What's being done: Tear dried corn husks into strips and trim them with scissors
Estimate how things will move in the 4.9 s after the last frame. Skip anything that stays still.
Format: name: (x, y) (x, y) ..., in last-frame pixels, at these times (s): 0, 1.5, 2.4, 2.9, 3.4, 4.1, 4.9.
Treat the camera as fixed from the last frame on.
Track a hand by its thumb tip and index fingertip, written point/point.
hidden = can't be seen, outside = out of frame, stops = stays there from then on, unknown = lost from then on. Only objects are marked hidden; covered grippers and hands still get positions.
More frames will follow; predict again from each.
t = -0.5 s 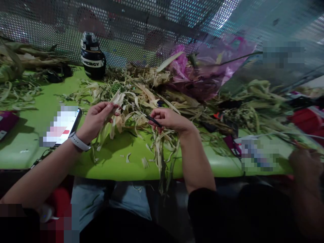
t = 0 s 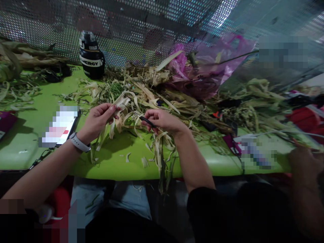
black-handled scissors: (145, 121) (149, 115) (139, 122) (136, 132) stops
pale corn husk piece: (122, 103) (123, 102) (125, 107) (130, 117) (130, 124) (149, 86) (123, 105)
left hand: (118, 107)/(119, 111) (118, 107)/(118, 111) (122, 113)/(117, 117) (125, 120)/(120, 124) (129, 128)/(123, 131) (124, 114)/(125, 113) (127, 118)/(126, 127)
right hand: (141, 124)/(145, 123) (141, 118)/(147, 118) (144, 130)/(146, 125) (145, 117)/(148, 123) (133, 124)/(136, 126) (153, 96)/(154, 107) (124, 122)/(126, 129)

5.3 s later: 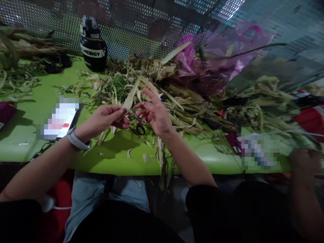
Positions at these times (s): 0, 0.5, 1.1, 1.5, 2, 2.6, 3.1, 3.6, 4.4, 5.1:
pale corn husk piece: (130, 99) (93, 75) (100, 81) (108, 85) (121, 91) (121, 94) (122, 95) (113, 87) (98, 80) (117, 91)
tapered corn husk strip: hidden (113, 115) (110, 117) (134, 97) (125, 102) (125, 105) (126, 105) (116, 96) (103, 87) hidden
narrow corn husk strip: (103, 133) (103, 133) (103, 133) (103, 133) (103, 133) (103, 133) (103, 133) (103, 133) (129, 113) (121, 110)
left hand: (128, 110)/(125, 117) (98, 82)/(100, 88) (104, 88)/(106, 96) (115, 98)/(117, 102) (126, 109)/(127, 111) (128, 110)/(126, 117) (127, 108)/(125, 117) (120, 102)/(121, 106) (108, 92)/(110, 98) (125, 108)/(124, 113)
right hand: (141, 104)/(138, 97) (118, 123)/(121, 126) (113, 126)/(115, 126) (130, 107)/(134, 111) (122, 118)/(127, 118) (123, 120)/(128, 120) (124, 118)/(129, 119) (123, 115)/(129, 118) (124, 114)/(129, 119) (120, 105)/(126, 110)

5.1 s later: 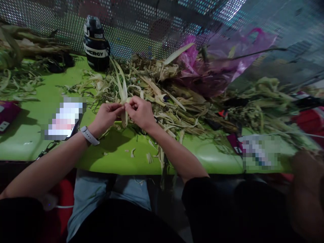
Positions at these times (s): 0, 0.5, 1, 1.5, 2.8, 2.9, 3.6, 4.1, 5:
black-handled scissors: (142, 128) (142, 128) (142, 128) (142, 128) hidden hidden (141, 124) (142, 121) (147, 119)
pale corn husk piece: (122, 91) (125, 93) (131, 94) (138, 96) (135, 121) (124, 92) (122, 93) stops
left hand: (130, 108)/(128, 113) (128, 111)/(129, 115) (133, 116)/(134, 113) (133, 115)/(136, 112) (134, 130)/(132, 125) (127, 107)/(126, 110) (124, 101)/(123, 104) (124, 101)/(122, 105) (120, 98)/(121, 101)
right hand: (125, 105)/(130, 110) (129, 105)/(130, 111) (131, 102)/(133, 106) (131, 96)/(132, 103) (119, 114)/(124, 126) (122, 109)/(125, 121) (146, 127)/(147, 119) (145, 128)/(147, 119) (153, 126)/(153, 118)

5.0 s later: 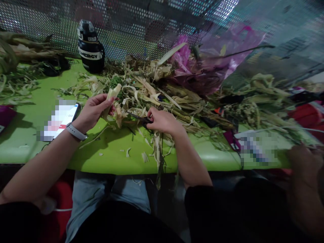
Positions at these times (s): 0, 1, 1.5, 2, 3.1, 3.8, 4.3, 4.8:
pale corn husk piece: (114, 93) (100, 78) (123, 100) (132, 119) (105, 88) (112, 96) (117, 101) (115, 98)
long corn husk strip: hidden hidden hidden hidden (159, 81) (157, 80) (126, 96) (124, 94)
left hand: (113, 99)/(114, 103) (99, 84)/(102, 91) (117, 106)/(116, 110) (126, 124)/(130, 124) (104, 94)/(99, 99) (143, 91)/(142, 97) (126, 114)/(128, 113) (125, 107)/(126, 110)
right hand: (148, 126)/(148, 118) (142, 130)/(144, 123) (141, 129)/(141, 124) (139, 123)/(132, 115) (188, 80)/(184, 87) (160, 94)/(156, 94) (126, 120)/(127, 117) (135, 100)/(138, 87)

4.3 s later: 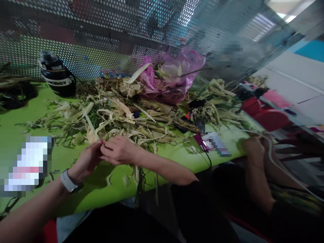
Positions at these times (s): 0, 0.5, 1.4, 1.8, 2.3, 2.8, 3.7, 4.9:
pale corn husk piece: (92, 134) (90, 131) (92, 131) (91, 130) (96, 95) (103, 86) (85, 85) hidden
large bunch of corn husks: (127, 88) (127, 88) (129, 89) (128, 85) (128, 96) (120, 93) (138, 89) (111, 109)
left hand: (103, 143)/(105, 145) (101, 138)/(103, 141) (102, 139)/(104, 142) (102, 138)/(104, 141) (107, 107)/(110, 110) (112, 95)/(112, 99) (94, 91)/(100, 94) unknown
right hand: (102, 154)/(104, 148) (113, 124)/(114, 110) (121, 98)/(119, 97) (139, 89)/(138, 90) (139, 108)/(140, 108) (135, 113)/(135, 109) (149, 96)/(149, 94) (118, 109)/(121, 107)

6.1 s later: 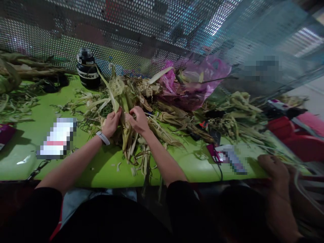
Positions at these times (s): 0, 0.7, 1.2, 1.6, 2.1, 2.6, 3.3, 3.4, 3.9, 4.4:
pale corn husk piece: (113, 101) (118, 100) (115, 100) (116, 102) (94, 100) (99, 100) (118, 101) (123, 104) (120, 104) (109, 98)
large bunch of corn husks: (124, 108) (134, 102) (128, 100) (125, 104) (116, 103) (114, 99) (130, 103) (133, 99) (135, 111) (139, 97)
left hand: (122, 109)/(120, 119) (132, 117)/(125, 114) (119, 109)/(120, 115) (121, 112)/(118, 117) (107, 101)/(106, 108) (111, 100)/(105, 109) (129, 114)/(123, 118) (131, 117)/(127, 120) (131, 116)/(126, 119) (121, 104)/(122, 112)
right hand: (128, 114)/(130, 117) (137, 109)/(135, 110) (135, 113)/(133, 111) (131, 116)/(129, 109) (140, 114)/(141, 107) (138, 112)/(139, 108) (127, 77)/(126, 79) (139, 58)/(133, 67) (142, 90)/(145, 86) (149, 99)/(147, 102)

